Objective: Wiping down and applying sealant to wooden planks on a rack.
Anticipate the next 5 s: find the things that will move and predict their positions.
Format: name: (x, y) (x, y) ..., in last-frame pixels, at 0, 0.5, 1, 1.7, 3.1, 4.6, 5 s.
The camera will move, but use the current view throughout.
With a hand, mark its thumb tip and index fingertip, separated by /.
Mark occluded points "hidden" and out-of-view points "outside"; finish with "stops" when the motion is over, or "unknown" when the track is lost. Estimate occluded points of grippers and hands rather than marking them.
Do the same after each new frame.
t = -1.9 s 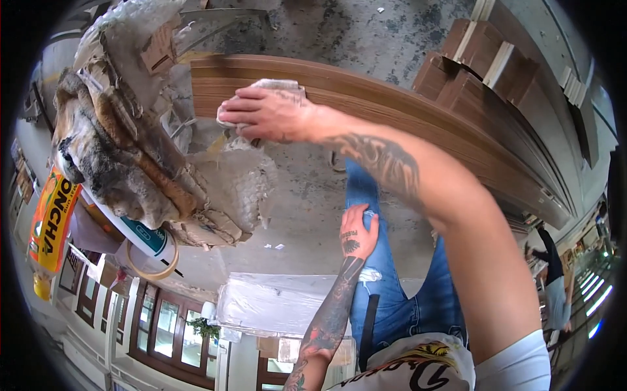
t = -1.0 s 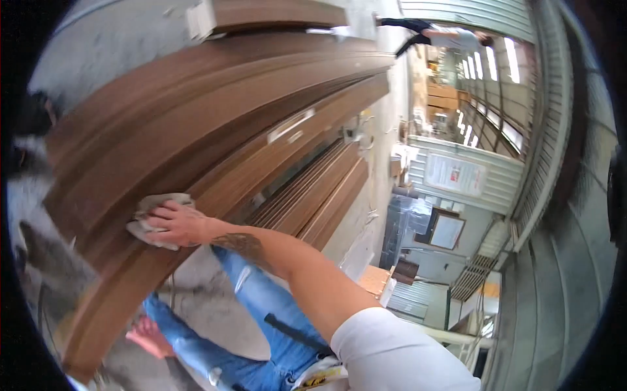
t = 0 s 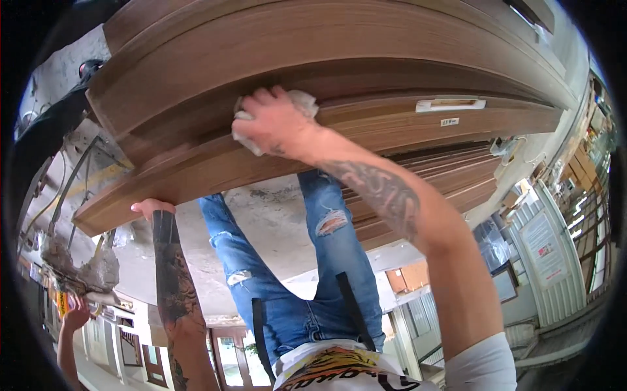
off-white wiping cloth: (274, 117) (252, 122) (319, 115) (274, 109) (86, 193) (363, 187) (384, 145)
left hand: (137, 194)/(159, 194) (132, 206)/(153, 201) (135, 203)/(159, 204) (118, 220)/(131, 196) (137, 204)/(161, 190) (156, 243)/(172, 229) (182, 254)/(191, 244)
right hand: (254, 132)/(247, 125) (241, 133)/(224, 124) (313, 103)/(315, 93) (257, 108)/(257, 100) (78, 197)/(81, 189) (385, 182)/(394, 161) (419, 152)/(430, 130)

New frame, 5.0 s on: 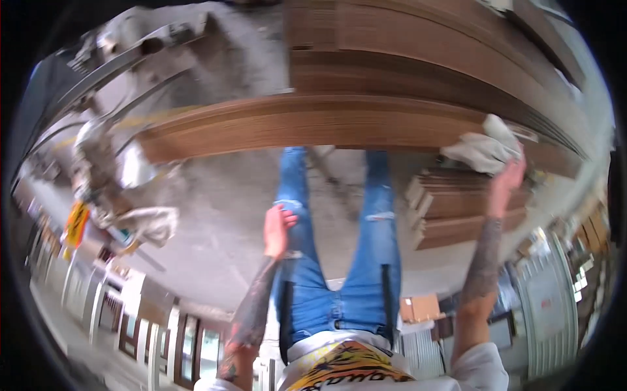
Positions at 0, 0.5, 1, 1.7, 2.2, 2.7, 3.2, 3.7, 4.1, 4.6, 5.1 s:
off-white wiping cloth: (485, 149) (445, 180) (440, 226) (222, 132) (332, 168) (325, 190) (408, 188) (400, 195) (420, 186) (459, 171) (479, 158)
long brown wooden plank with lock slot: (348, 122) (348, 122) (348, 122) (348, 122) (348, 122) (348, 122) (348, 122) (348, 122) (348, 122) (444, 131) (444, 125)
left hand: (273, 209)/(281, 204) (412, 182)/(392, 144) (460, 223)/(464, 220) (233, 215)/(241, 207) (227, 190)/(231, 181) (322, 157)/(327, 127) (407, 134)/(417, 99) (432, 143)/(446, 105) (413, 148)/(445, 115) (417, 148)/(451, 116) (431, 145)/(466, 114)
right hand: (507, 155)/(512, 144) (492, 189)/(483, 162) (459, 222)/(454, 198) (243, 150)/(238, 132) (334, 168)/(346, 165) (329, 199)/(326, 188) (413, 201)/(413, 189) (408, 207)/(407, 196) (423, 200)/(424, 189) (466, 170)/(464, 164) (498, 145)/(482, 135)

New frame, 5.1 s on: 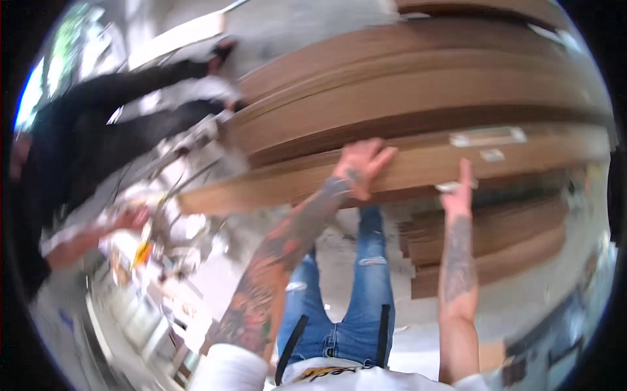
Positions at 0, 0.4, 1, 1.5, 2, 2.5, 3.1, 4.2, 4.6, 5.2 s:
off-white wiping cloth: (455, 186) (459, 178) (473, 184) hidden hidden hidden hidden hidden hidden (365, 293)
long brown wooden plank with lock slot: (407, 164) (370, 167) (337, 188) (410, 239) (402, 287) outside hidden hidden hidden hidden
left hand: (368, 193)/(395, 149) (370, 193)/(380, 147) (254, 209)/(260, 204) (266, 224)/(274, 212) (243, 218)/(259, 198) (100, 223)/(94, 196) unknown
right hand: (469, 162)/(458, 158) (471, 154)/(465, 151) (497, 162)/(492, 161) (547, 258)/(545, 244) unknown

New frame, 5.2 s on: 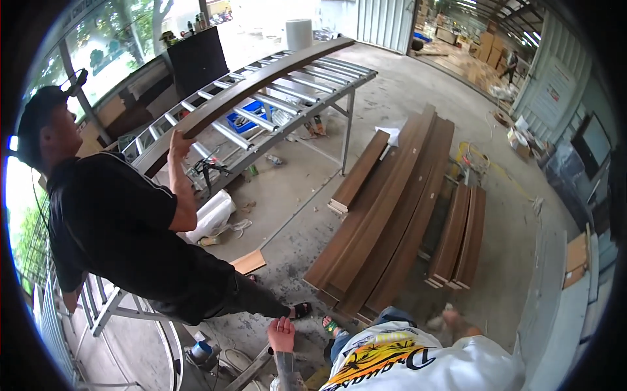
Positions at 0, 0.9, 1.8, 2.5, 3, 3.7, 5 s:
off-white wiping cloth: (441, 319) (437, 319) (456, 337) (455, 342) (442, 332) (363, 333) (243, 259)
right hand: (434, 313)/(435, 314) (439, 313)/(438, 310) (465, 336)/(453, 326) (460, 345)/(452, 338) (448, 330)/(435, 323) (371, 331)/(363, 325) (248, 255)/(247, 249)

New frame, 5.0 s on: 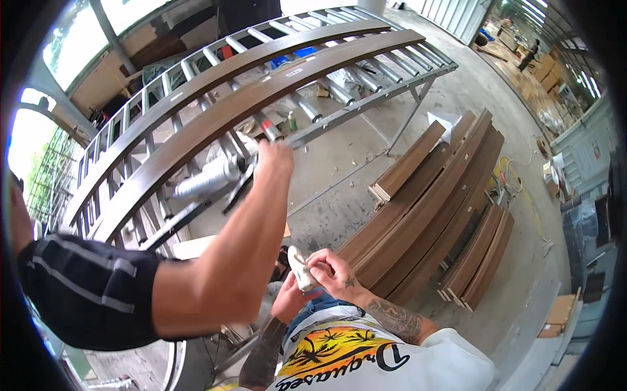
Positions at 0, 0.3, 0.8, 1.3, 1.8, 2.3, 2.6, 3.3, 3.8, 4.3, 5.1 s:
off-white wiping cloth: (302, 270) (316, 249) (331, 165) (364, 106) (383, 74) (376, 59) (376, 60) (376, 61) (376, 62) (378, 61) (274, 98)
left hand: (306, 278)/(310, 266) (257, 229)/(276, 205) (319, 183)/(317, 177) (318, 86)/(307, 57) (313, 87)/(305, 61) (312, 72)/(305, 70) (311, 72)/(302, 74) (314, 73)/(304, 75) (316, 69)/(306, 72) (311, 67)/(304, 67) (217, 154)/(212, 151)
right hand: (314, 272)/(311, 263) (307, 257)/(306, 231) (344, 172)/(333, 163) (371, 111)/(364, 102) (383, 80)/(381, 72) (376, 63)/(375, 57) (376, 63)/(375, 58) (376, 64)/(375, 58) (377, 65)/(375, 58) (378, 63)/(378, 57) (284, 99)/(273, 92)

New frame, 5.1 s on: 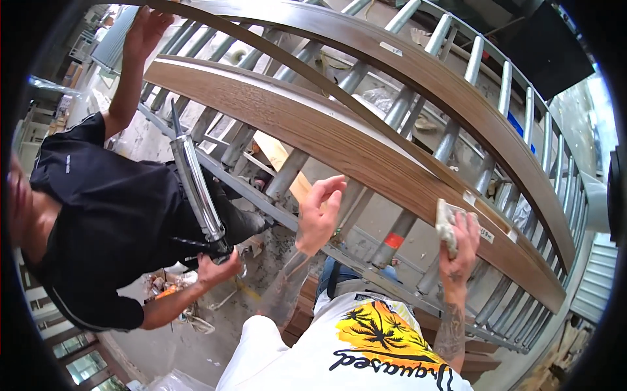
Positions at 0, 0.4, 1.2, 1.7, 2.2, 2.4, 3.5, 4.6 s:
off-white wiping cloth: (448, 225) (437, 215) (396, 165) (282, 100) (385, 173) (366, 175) (297, 92) (299, 99)
left hand: (336, 192)/(339, 176) (337, 200)/(341, 186) (349, 243)/(357, 228) (284, 232)/(292, 217) (311, 216)/(319, 195) (368, 207)/(364, 168) (284, 129)/(290, 108) (164, 65)/(160, 69)
right hand: (449, 239)/(456, 222) (434, 229)/(441, 215) (390, 183)/(404, 165) (279, 117)/(287, 106) (407, 173)/(399, 153) (336, 220)/(366, 178) (295, 122)/(299, 101) (298, 126)/(300, 97)

